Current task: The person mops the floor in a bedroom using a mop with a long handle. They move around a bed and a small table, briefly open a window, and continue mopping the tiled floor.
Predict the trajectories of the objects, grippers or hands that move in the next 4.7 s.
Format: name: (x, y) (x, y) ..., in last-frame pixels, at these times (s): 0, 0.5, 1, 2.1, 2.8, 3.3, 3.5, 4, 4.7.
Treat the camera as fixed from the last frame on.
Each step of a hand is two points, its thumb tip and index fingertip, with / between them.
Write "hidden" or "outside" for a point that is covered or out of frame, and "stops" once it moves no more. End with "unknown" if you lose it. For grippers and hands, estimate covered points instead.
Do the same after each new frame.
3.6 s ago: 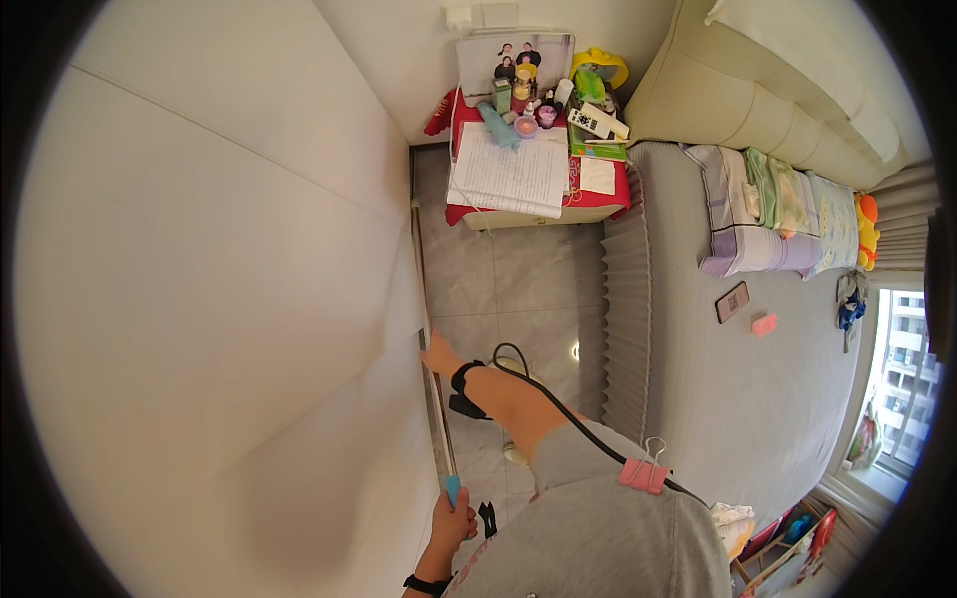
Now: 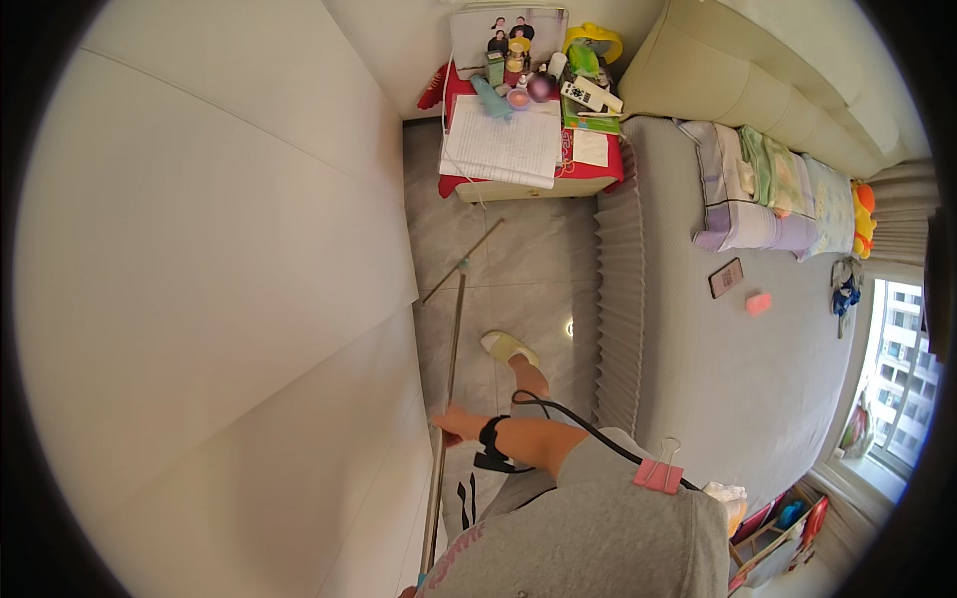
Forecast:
long-handled metal mop with blue grip: (450, 389) (467, 348) (484, 327) (474, 417) (480, 465) (481, 510) (473, 475) (486, 522) (515, 475)
left hand: (436, 583)/(425, 591) (443, 550)/(429, 558) (449, 534)/(431, 539) outside/(405, 592) outside outside outside outside outside
right hand: (432, 420)/(436, 427) (450, 367)/(454, 374) (465, 359)/(471, 365) (453, 425)/(454, 434) (486, 484)/(495, 484) (484, 533)/(490, 530) (474, 488)/(482, 487) (491, 544)/(501, 546) (507, 490)/(518, 496)

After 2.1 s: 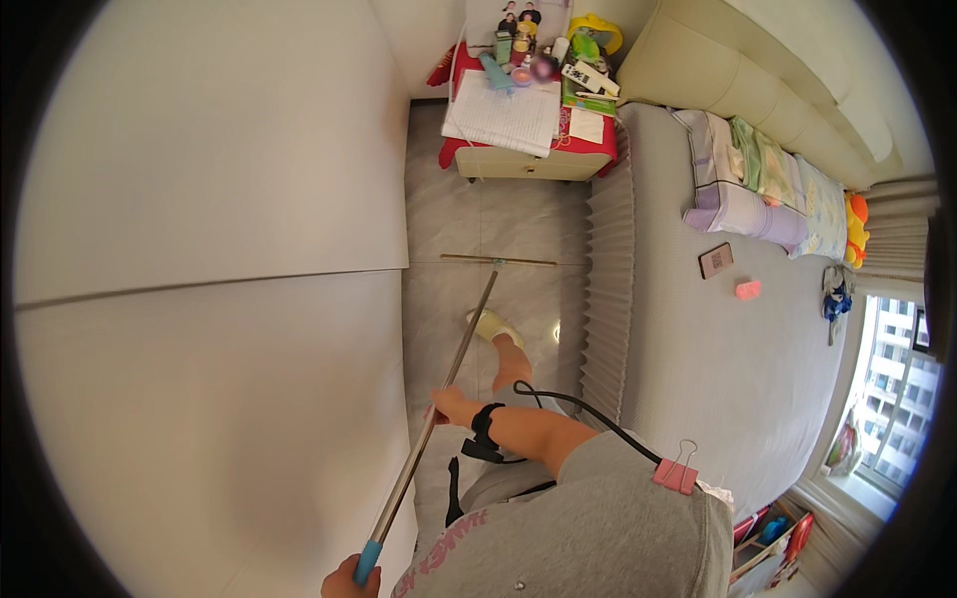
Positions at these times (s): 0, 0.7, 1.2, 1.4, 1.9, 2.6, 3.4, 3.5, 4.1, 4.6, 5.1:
long-handled metal mop with blue grip: (453, 371) (456, 437) (455, 488) (448, 447) (460, 500) (494, 445) (504, 365) (502, 346) (504, 313) (517, 313) (521, 320)
left hand: (377, 569)/(362, 558) outside/(457, 597) outside outside outside outside (518, 552)/(519, 555) (521, 522)/(524, 525) (521, 439)/(518, 450) (525, 433)/(522, 442) (501, 446)/(498, 449)
right hand: (430, 388)/(431, 398) (462, 464)/(471, 464) (457, 518)/(464, 515) (450, 468)/(458, 468) (464, 528)/(474, 531) (484, 466)/(495, 473) (494, 383)/(503, 382) (493, 363)/(498, 366) (499, 333)/(502, 323) (510, 328)/(513, 321) (514, 333)/(518, 333)

